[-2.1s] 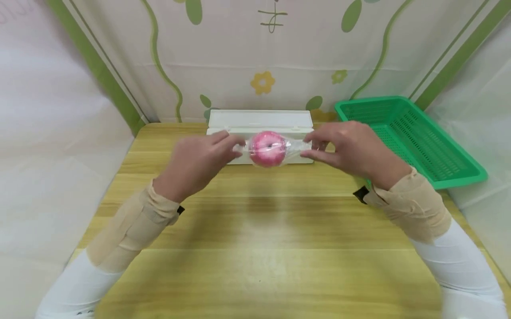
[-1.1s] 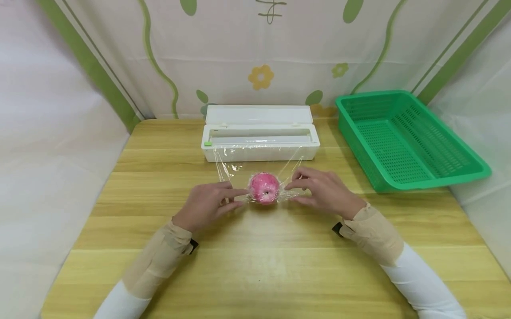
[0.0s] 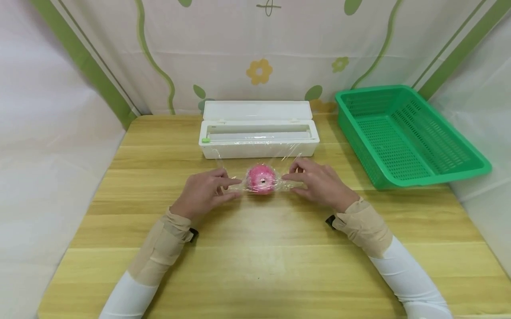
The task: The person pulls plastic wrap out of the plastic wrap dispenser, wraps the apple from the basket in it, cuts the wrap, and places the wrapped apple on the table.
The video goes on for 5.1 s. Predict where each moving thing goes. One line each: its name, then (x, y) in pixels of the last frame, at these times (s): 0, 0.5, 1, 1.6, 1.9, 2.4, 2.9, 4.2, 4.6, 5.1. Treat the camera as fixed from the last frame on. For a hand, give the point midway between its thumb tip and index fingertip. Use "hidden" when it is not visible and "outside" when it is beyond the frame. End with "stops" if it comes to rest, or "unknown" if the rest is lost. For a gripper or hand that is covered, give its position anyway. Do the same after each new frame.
pink apple: (261, 179) (262, 181) (260, 178) (261, 177) (261, 175) (261, 170) (262, 167) (261, 161) stops
left hand: (240, 191) (235, 192) (233, 188) (232, 186) (229, 181) (229, 172) (229, 167) (225, 164) stops
right hand: (287, 187) (289, 185) (297, 187) (303, 183) (299, 179) (297, 166) (298, 157) (300, 153) (302, 153) (302, 147)

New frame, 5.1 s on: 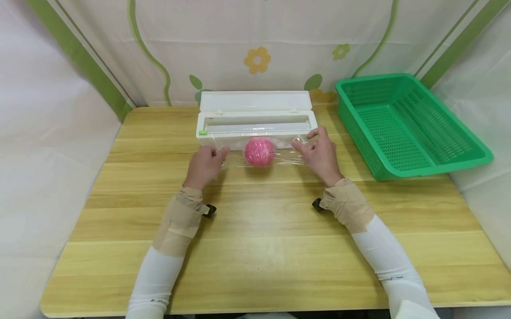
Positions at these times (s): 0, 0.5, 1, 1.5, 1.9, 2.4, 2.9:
left hand: (223, 155) (223, 152) (226, 149) (230, 152) (230, 147) (222, 150) (211, 150)

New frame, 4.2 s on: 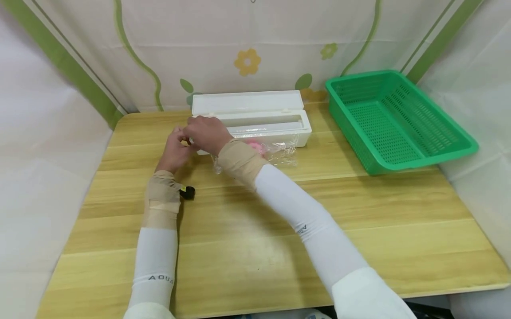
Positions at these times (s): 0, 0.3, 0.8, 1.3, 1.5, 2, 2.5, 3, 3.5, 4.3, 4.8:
right hand: (191, 141) (189, 139) (189, 139) (191, 139) (191, 139) (196, 139) (197, 134) (209, 134) (227, 133) (247, 134) (250, 134)

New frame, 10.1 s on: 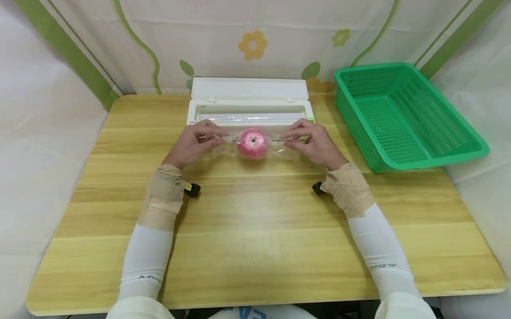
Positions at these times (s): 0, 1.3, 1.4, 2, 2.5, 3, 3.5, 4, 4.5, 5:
left hand: (224, 137) (222, 146) (222, 144) (221, 151) (223, 150) (221, 148) (228, 145) stops
right hand: (283, 141) (284, 145) (283, 147) (282, 149) (282, 146) (282, 144) (276, 142) (277, 147) (270, 148) (273, 145)

